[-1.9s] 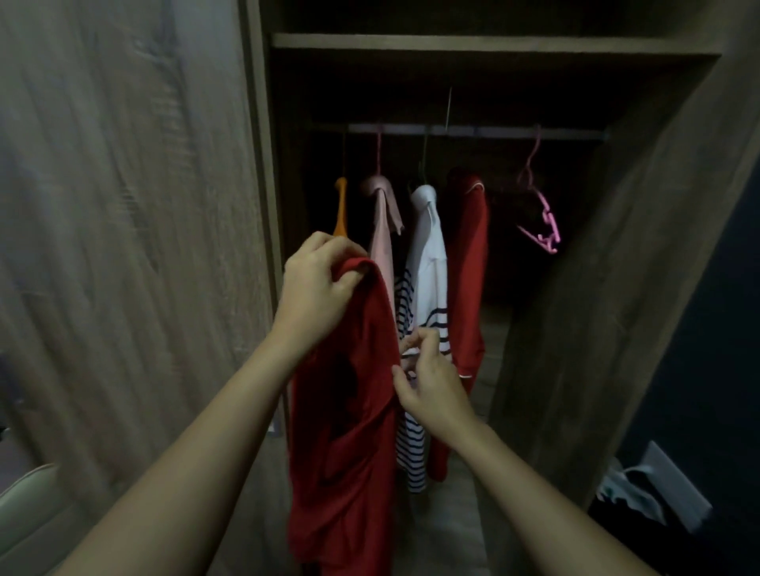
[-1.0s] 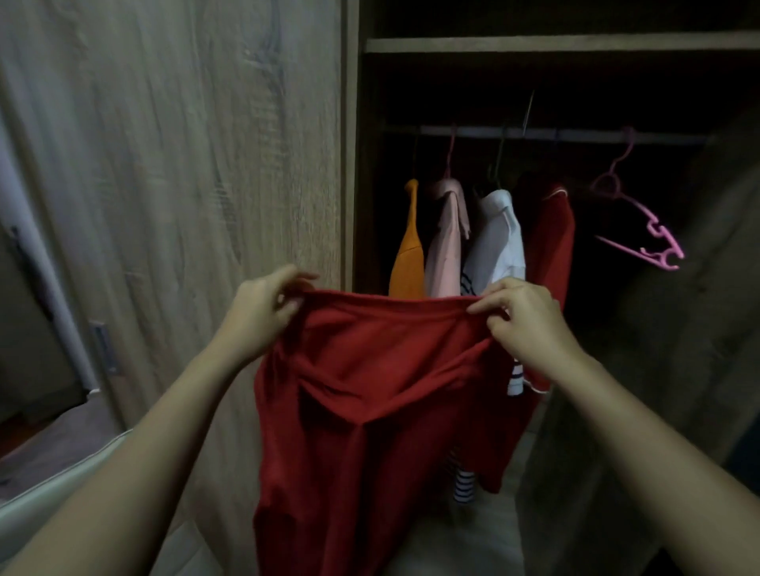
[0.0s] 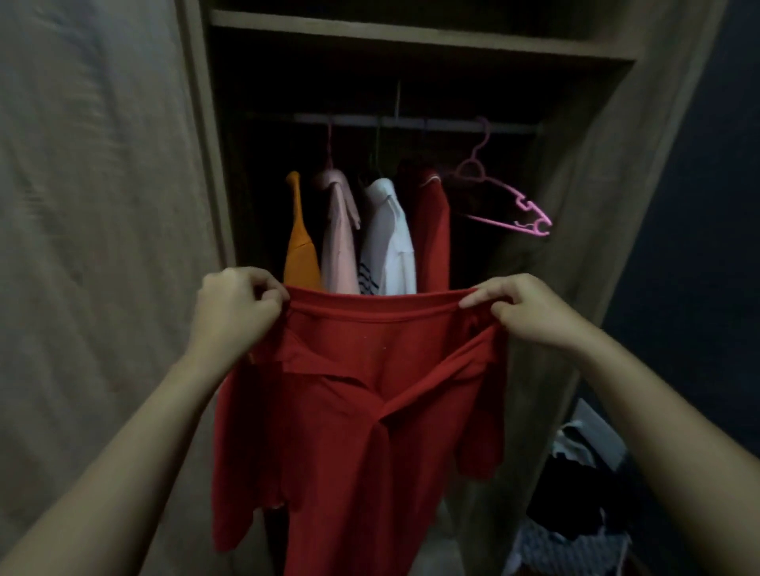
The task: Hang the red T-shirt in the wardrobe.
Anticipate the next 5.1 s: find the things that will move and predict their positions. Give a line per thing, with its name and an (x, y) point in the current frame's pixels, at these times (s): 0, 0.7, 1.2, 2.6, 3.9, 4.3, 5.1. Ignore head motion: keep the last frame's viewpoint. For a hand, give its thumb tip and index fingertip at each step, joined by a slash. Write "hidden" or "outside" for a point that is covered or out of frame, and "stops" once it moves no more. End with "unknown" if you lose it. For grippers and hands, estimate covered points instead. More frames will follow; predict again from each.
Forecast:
red polo T-shirt: (362, 469) (560, 372) (560, 330) (487, 455) (522, 531) (465, 536) (443, 544)
pink plastic hanger: (481, 196) (494, 190) (489, 178) (409, 349) (517, 318) (447, 311) (464, 284)
left hand: (273, 288)/(288, 294) (531, 183)/(523, 199) (520, 189)/(517, 183) (363, 372)/(360, 348) (341, 444)/(366, 380) (378, 356)/(371, 315) (277, 287)/(290, 292)
right hand: (500, 311)/(457, 306) (559, 255)/(526, 251) (579, 238)/(551, 240) (498, 324)/(468, 280) (559, 280)/(571, 298) (478, 276)/(499, 299) (518, 246)/(532, 270)

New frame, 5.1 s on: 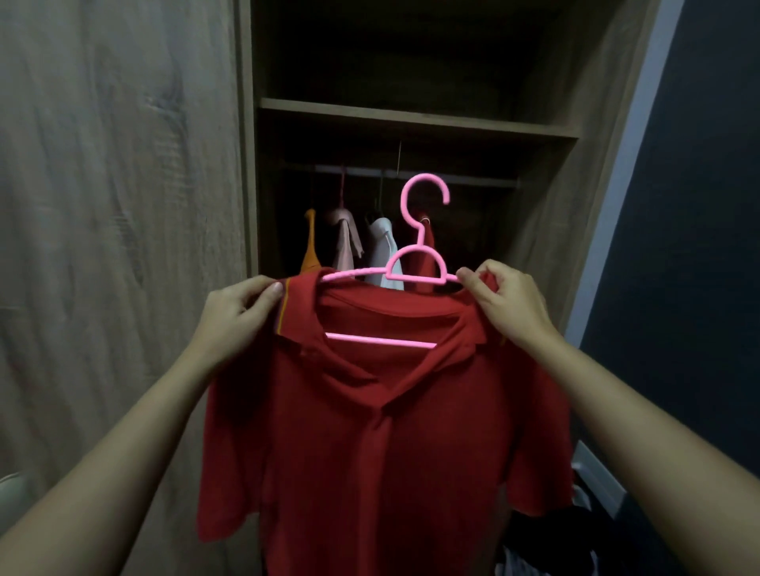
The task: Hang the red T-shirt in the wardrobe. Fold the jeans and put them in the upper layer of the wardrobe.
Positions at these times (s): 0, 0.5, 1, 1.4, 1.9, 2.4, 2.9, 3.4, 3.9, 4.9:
red polo T-shirt: (386, 475) (387, 473) (342, 444) (355, 456) (408, 442) (486, 374) (469, 307) (477, 324) stops
pink plastic hanger: (416, 291) (402, 293) (325, 272) (362, 281) (460, 294) (474, 226) (458, 198) (462, 213) stops
left hand: (286, 285)/(295, 291) (320, 300)/(298, 305) (255, 279)/(229, 295) (284, 286)/(274, 296) (417, 304)/(391, 300) (500, 282)/(480, 243) (496, 246)/(474, 218) (499, 263)/(474, 238) (392, 297)/(378, 279) outside
right hand: (458, 268)/(475, 287) (448, 265)/(462, 286) (507, 322)/(496, 325) (468, 296)/(460, 297) (435, 279)/(420, 301) (464, 237)/(460, 235) (461, 208)/(452, 210) (467, 222)/(460, 225) (396, 244)/(385, 234) outside

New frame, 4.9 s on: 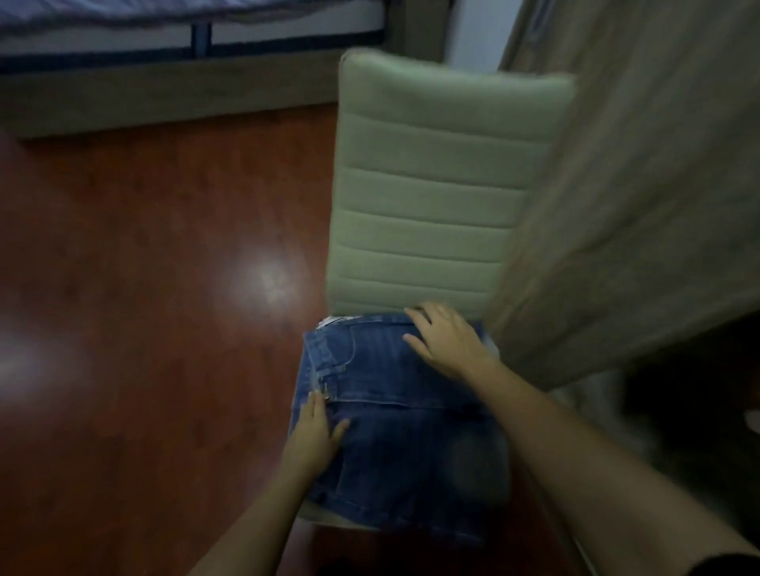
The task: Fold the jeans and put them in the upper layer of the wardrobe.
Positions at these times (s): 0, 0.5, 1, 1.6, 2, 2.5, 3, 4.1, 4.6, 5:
blue jeans: (404, 422) (395, 428) (401, 430) outside hidden hidden hidden hidden hidden hidden
left hand: (346, 416)/(313, 383) (327, 435)/(285, 419) (342, 422)/(320, 427) outside unknown
right hand: (408, 335)/(419, 325) (346, 340)/(355, 319) (362, 320)/(377, 314) unknown

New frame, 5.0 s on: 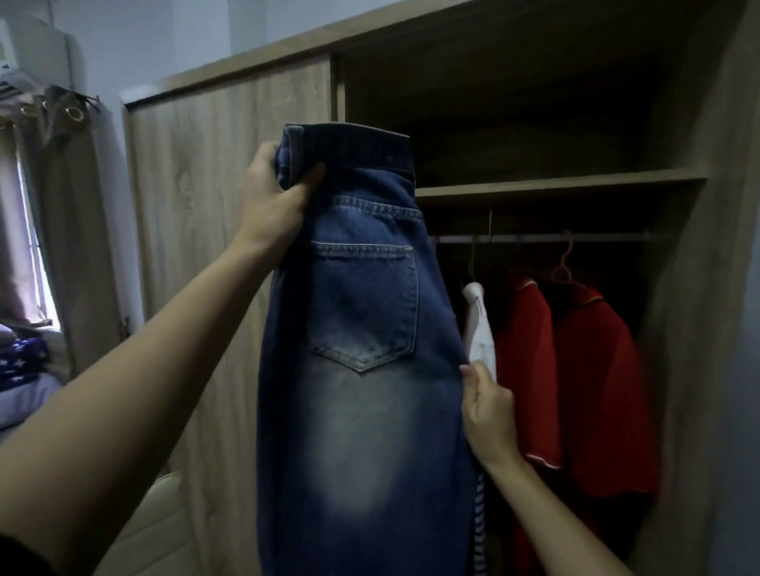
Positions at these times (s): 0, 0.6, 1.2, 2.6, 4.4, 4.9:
blue jeans: (362, 380) (329, 391) (376, 511) (342, 487) (297, 514) (299, 524)
left hand: (318, 165)/(303, 152) (266, 186)/(284, 199) (300, 415)/(308, 424) (274, 359)/(248, 322) (199, 417)/(246, 420) unknown
right hand: (466, 368)/(461, 390) (408, 354)/(395, 357) (436, 402)/(424, 422) (423, 330)/(415, 313) (395, 377)/(366, 393) unknown

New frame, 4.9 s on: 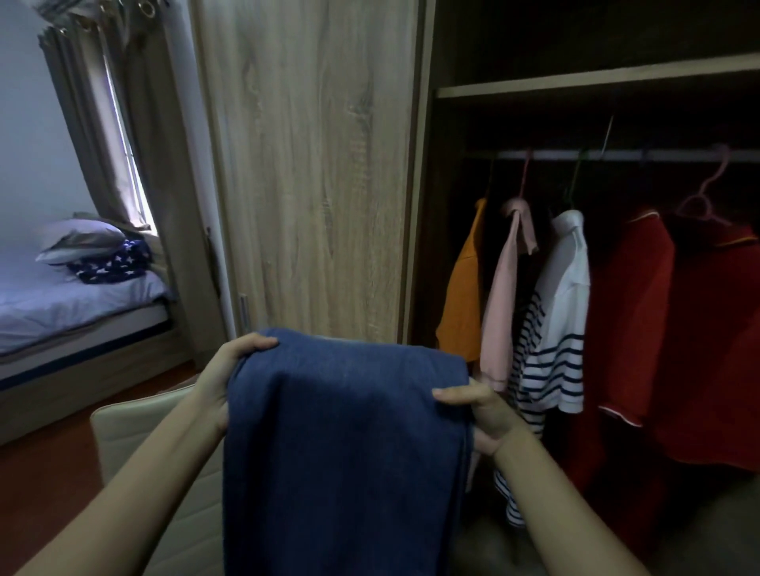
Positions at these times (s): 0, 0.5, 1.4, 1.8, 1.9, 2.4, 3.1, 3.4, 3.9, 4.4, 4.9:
blue jeans: (361, 435) (364, 450) (328, 412) (325, 403) (324, 400) (320, 390) (394, 451) (383, 446) (395, 390) (393, 414) (378, 346)

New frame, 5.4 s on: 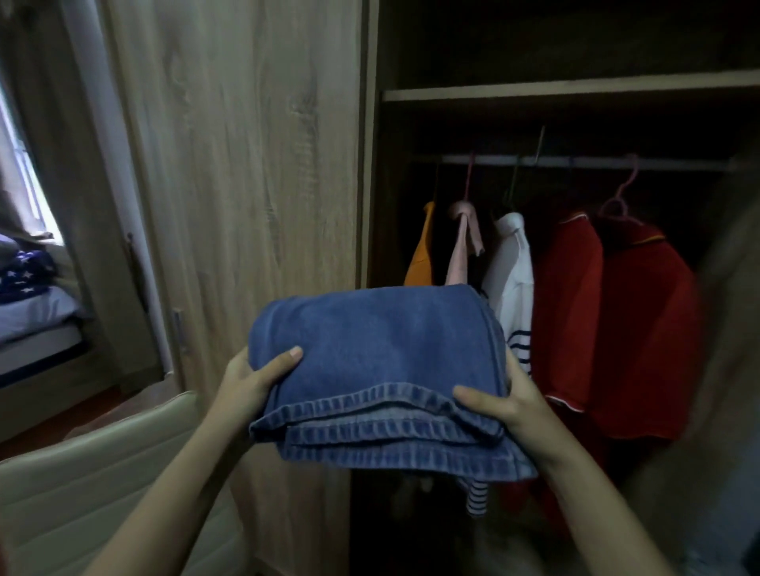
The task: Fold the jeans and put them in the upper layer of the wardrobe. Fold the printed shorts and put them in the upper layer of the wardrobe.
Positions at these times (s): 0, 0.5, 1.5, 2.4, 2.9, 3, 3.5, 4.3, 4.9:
blue jeans: (382, 374) (577, 107) (665, 65) (662, 54) (693, 60) (690, 66) (693, 61) stops
left hand: (310, 345)/(298, 328) (480, 101)/(465, 64) (647, 34)/(630, 48) (578, 70)/(628, 29) (619, 62)/(677, 26) (619, 65)/(679, 27) (629, 53)/(638, 47) (614, 91)/(590, 48) (456, 299)/(429, 271)
right hand: (448, 398)/(465, 332) (664, 153)/outside (736, 36)/(680, 15) outside outside/(753, 26) outside/(752, 33) outside (712, 71)/(726, 34) (486, 301)/(498, 259)

